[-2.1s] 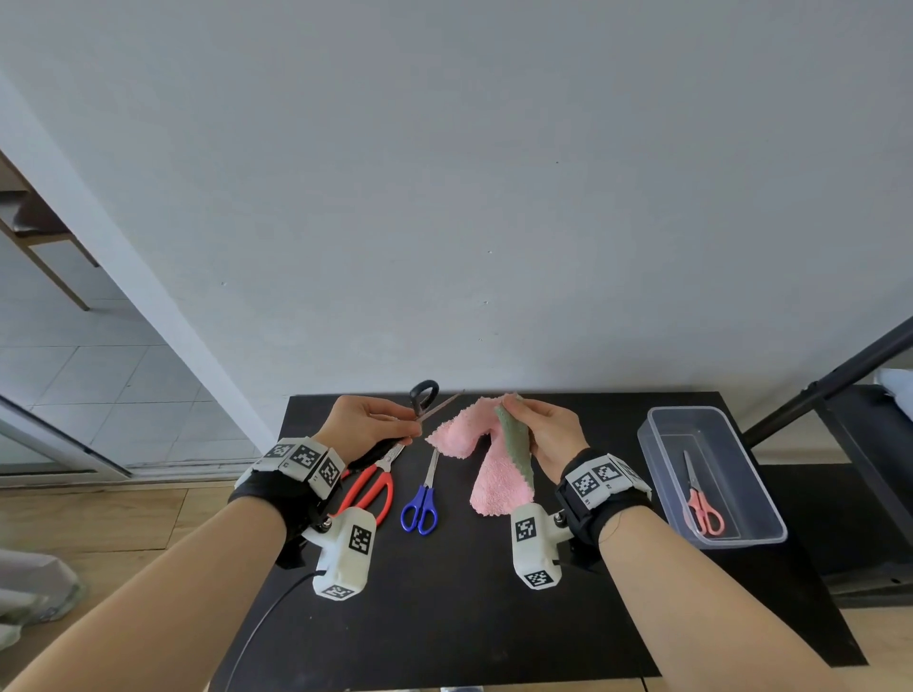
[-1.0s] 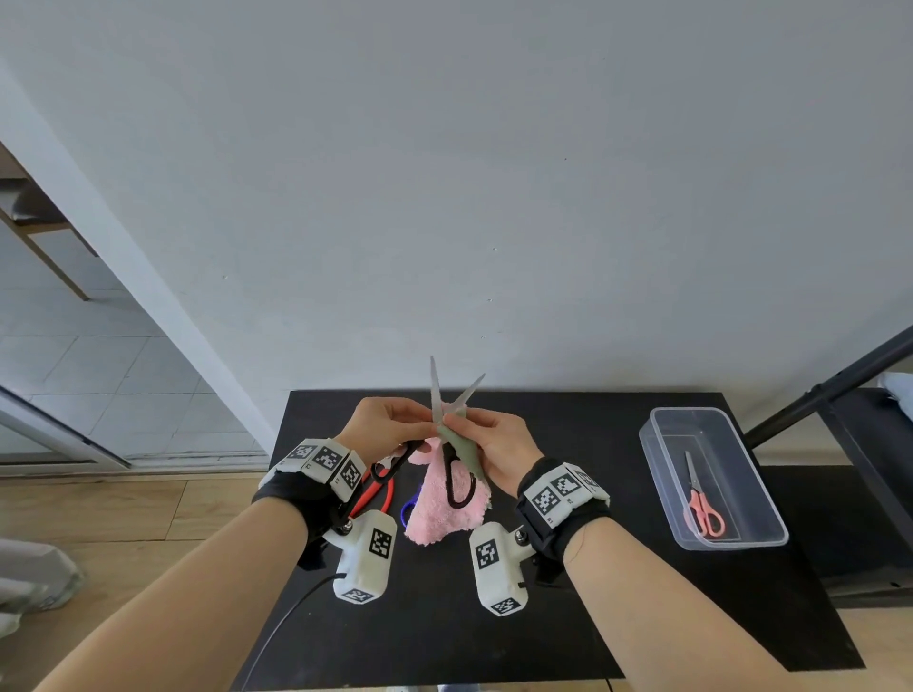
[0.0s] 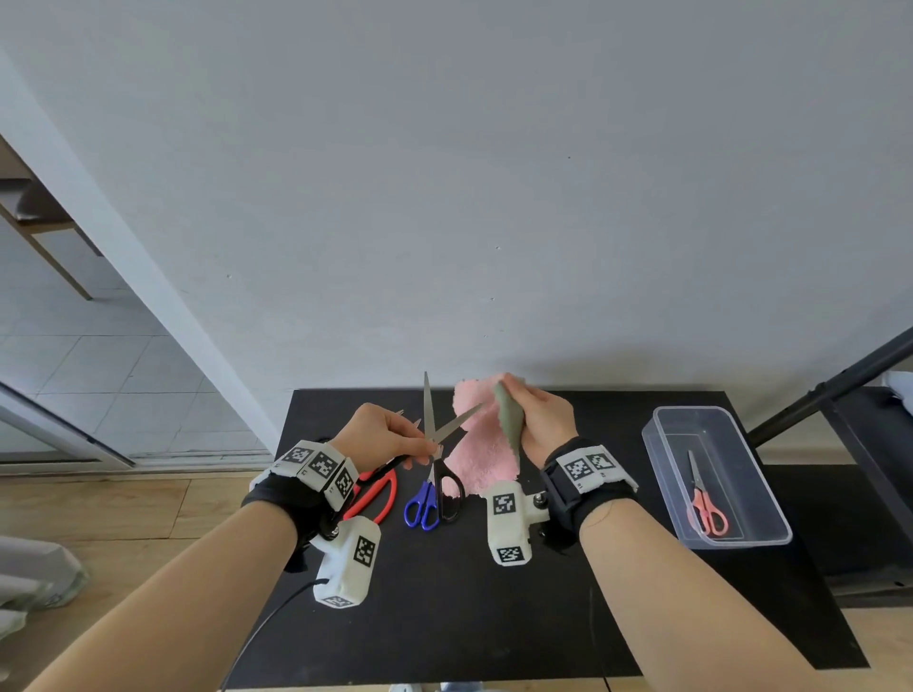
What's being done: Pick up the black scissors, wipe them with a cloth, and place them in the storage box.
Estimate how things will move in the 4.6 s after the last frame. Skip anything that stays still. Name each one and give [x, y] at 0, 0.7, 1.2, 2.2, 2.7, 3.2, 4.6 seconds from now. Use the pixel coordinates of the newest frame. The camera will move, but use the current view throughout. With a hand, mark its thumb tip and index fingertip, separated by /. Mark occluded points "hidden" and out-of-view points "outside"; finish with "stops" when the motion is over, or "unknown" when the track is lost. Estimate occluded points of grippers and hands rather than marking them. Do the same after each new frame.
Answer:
black-handled scissors: [432, 442] [440, 426] [438, 432] [437, 442] [437, 437] [435, 463] [433, 477]
pink and green cloth: [484, 437] [454, 480] [456, 476] [466, 451] [496, 436] [464, 436] [483, 482]
left hand: [439, 443]/[434, 450] [438, 423]/[435, 430] [443, 437]/[434, 443] [440, 443]/[430, 450] [442, 441]/[433, 448] [438, 468]/[430, 462] [445, 470]/[435, 473]
right hand: [502, 378]/[498, 386] [445, 425]/[435, 417] [447, 419]/[437, 419] [472, 411]/[465, 413] [524, 378]/[517, 382] [445, 413]/[447, 412] [468, 455]/[467, 452]

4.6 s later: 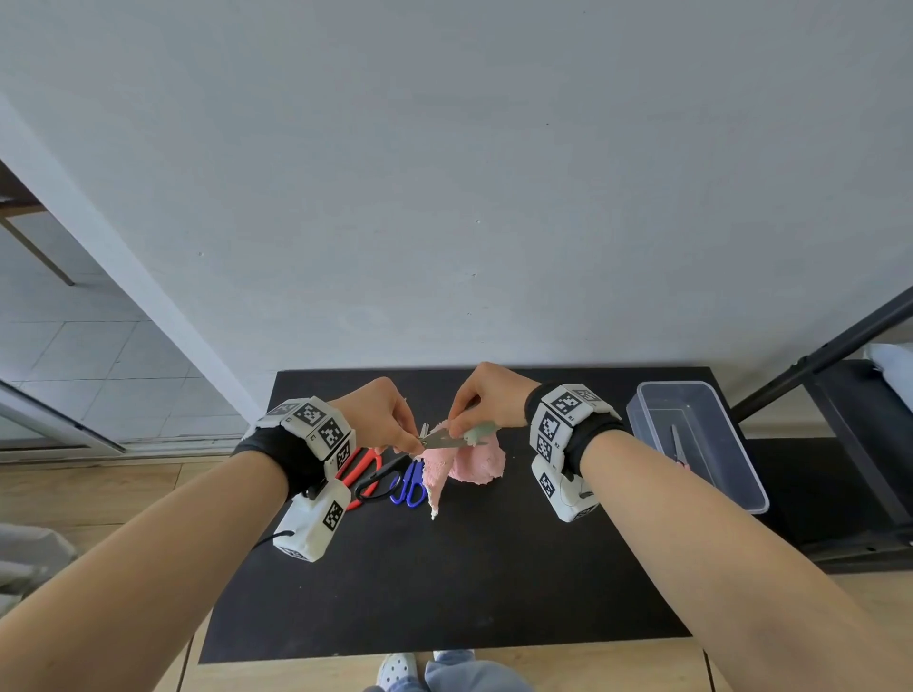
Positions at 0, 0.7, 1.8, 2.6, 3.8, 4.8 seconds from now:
black-handled scissors: [414, 454] [408, 444] [407, 450] [385, 440] [380, 390] [422, 433]
pink and green cloth: [464, 458] [480, 394] [470, 467] [469, 455] stops
left hand: [426, 447]/[416, 450] [410, 451]/[397, 453] [416, 450]/[408, 453] [398, 441]/[389, 447] [372, 386]/[381, 396] [408, 454]/[426, 432]
right hand: [449, 431]/[448, 428] [450, 365]/[454, 364] [435, 431]/[440, 432] [445, 409]/[449, 412] [391, 400]/[390, 403] [434, 458]/[434, 441]

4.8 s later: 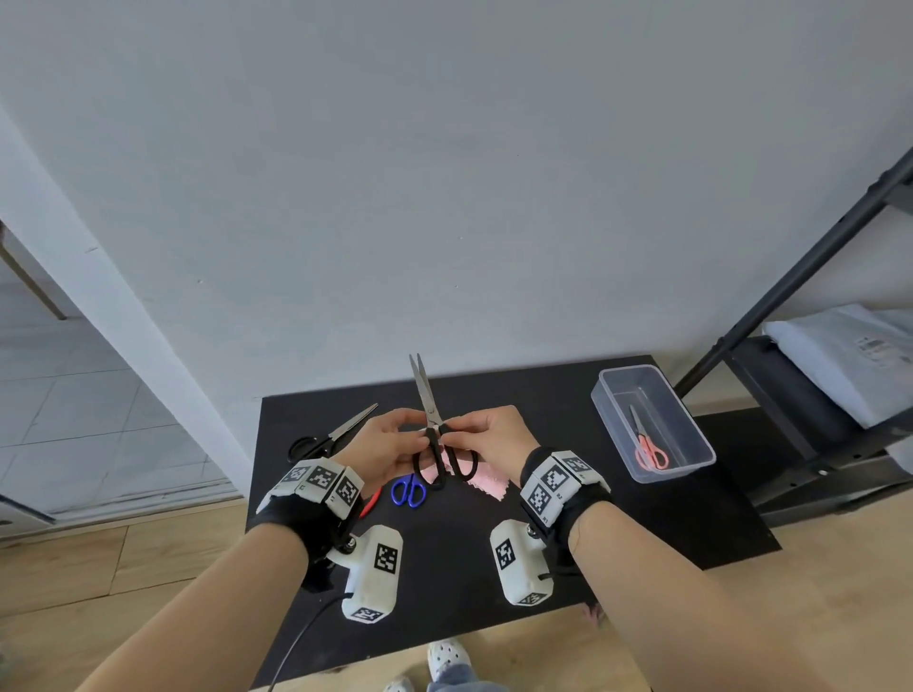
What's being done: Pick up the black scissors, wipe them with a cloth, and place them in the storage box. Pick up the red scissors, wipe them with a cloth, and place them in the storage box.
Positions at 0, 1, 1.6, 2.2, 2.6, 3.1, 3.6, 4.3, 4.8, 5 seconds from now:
black-handled scissors: [434, 425] [579, 430] [654, 420] [639, 433] stops
large red-handled scissors: [371, 498] [371, 498] [371, 498] [371, 498] [371, 498] [371, 498] [371, 498] [371, 498] [369, 479] [374, 474]
left hand: [425, 445]/[437, 424] [531, 450]/[535, 438] [598, 445]/[601, 441] [598, 451]/[593, 443] [581, 430]/[581, 423] [459, 442]/[465, 430] [316, 487]/[320, 476] [321, 494]/[316, 479] [320, 519]/[327, 507] [336, 513]/[332, 502]
right hand: [450, 444]/[446, 430] [582, 453]/[578, 441] [653, 437]/[653, 434] [640, 447]/[645, 443] [648, 415]/[649, 417] [531, 420]/[530, 419] [393, 474]/[395, 475] [382, 473]/[388, 469] [384, 491]/[385, 494] [389, 493]/[389, 482]

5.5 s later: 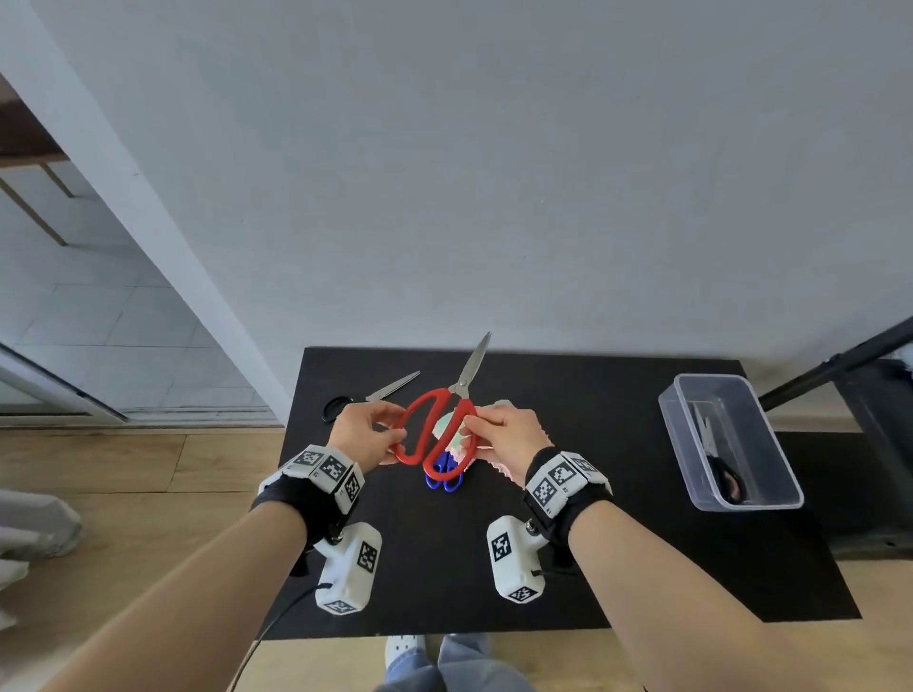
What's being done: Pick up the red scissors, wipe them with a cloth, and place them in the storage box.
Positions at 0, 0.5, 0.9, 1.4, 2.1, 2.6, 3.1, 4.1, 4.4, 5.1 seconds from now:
pink and green cloth: [482, 435] [482, 435] [482, 435] [482, 435] [482, 435] [506, 442] [512, 440] [496, 438] [493, 443] [492, 435]
large red-handled scissors: [449, 405] [474, 397] [482, 382] [463, 381] [466, 406] [465, 448] [464, 449] [471, 407] [472, 402] [470, 395]
left hand: [400, 435]/[408, 419] [394, 376]/[409, 367] [417, 344]/[397, 362] [466, 371]/[468, 369] [472, 397]/[466, 394] [473, 440]/[467, 442] [472, 440]/[467, 440] [484, 406]/[476, 404] [485, 403]/[481, 397] [479, 392]/[474, 385]
right hand: [469, 425]/[458, 422] [501, 423]/[493, 421] [506, 410]/[497, 406] [487, 406]/[476, 401] [529, 432]/[529, 435] [539, 454]/[549, 475] [547, 454]/[547, 449] [490, 409]/[489, 407] [485, 407]/[483, 409] [491, 396]/[492, 400]

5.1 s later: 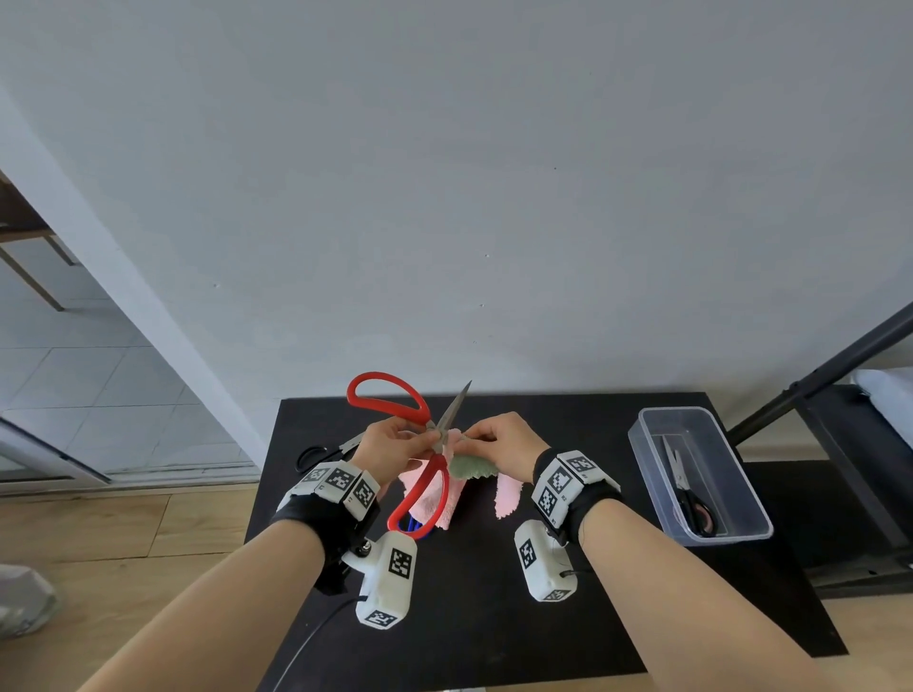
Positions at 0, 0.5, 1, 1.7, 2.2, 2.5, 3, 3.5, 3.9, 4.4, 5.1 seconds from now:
pink and green cloth: [459, 478] [475, 470] [460, 457] [477, 462] [489, 436] [456, 445] [461, 473] [483, 468] [506, 452] [466, 467] [476, 473]
large red-handled scissors: [429, 438] [413, 428] [424, 423] [402, 418] [400, 437] [416, 448] [428, 449] [426, 445] [416, 444] [427, 448] [420, 452]
left hand: [439, 435]/[434, 428] [420, 422]/[418, 419] [435, 419]/[432, 412] [410, 410]/[408, 406] [408, 438]/[408, 436] [429, 447]/[423, 451] [438, 451]/[433, 457] [437, 447]/[435, 449] [429, 444]/[423, 450] [435, 451]/[435, 455] [430, 454]/[429, 455]
right hand: [450, 439]/[453, 442] [484, 437]/[484, 441] [442, 423]/[439, 422] [477, 434]/[480, 443] [485, 392]/[482, 393] [442, 425]/[440, 423] [441, 452]/[454, 452] [464, 439]/[466, 441] [500, 411]/[509, 421] [440, 443]/[444, 446] [454, 444]/[464, 450]

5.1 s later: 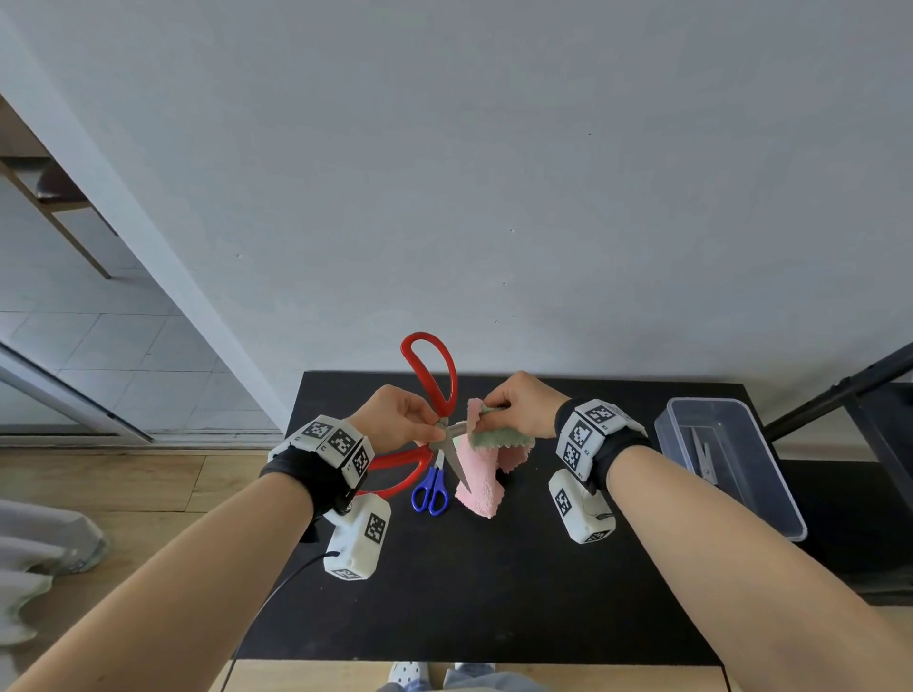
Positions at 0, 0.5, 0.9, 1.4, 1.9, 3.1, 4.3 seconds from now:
pink and green cloth: [489, 455] [525, 445] [514, 444] [508, 454] [491, 460] [498, 475] [498, 475]
large red-handled scissors: [434, 431] [405, 431] [409, 426] [414, 431] [412, 435] [434, 394] [426, 396]
left hand: [444, 433]/[443, 434] [414, 431]/[412, 437] [416, 429]/[406, 417] [420, 431]/[428, 427] [418, 446]/[432, 425] [405, 439]/[407, 427] [432, 391]/[441, 392]
right hand: [469, 425]/[480, 431] [522, 411]/[544, 419] [508, 414]/[519, 420] [500, 437]/[512, 446] [499, 466]/[495, 446] [464, 411]/[457, 401] [445, 424]/[438, 416]

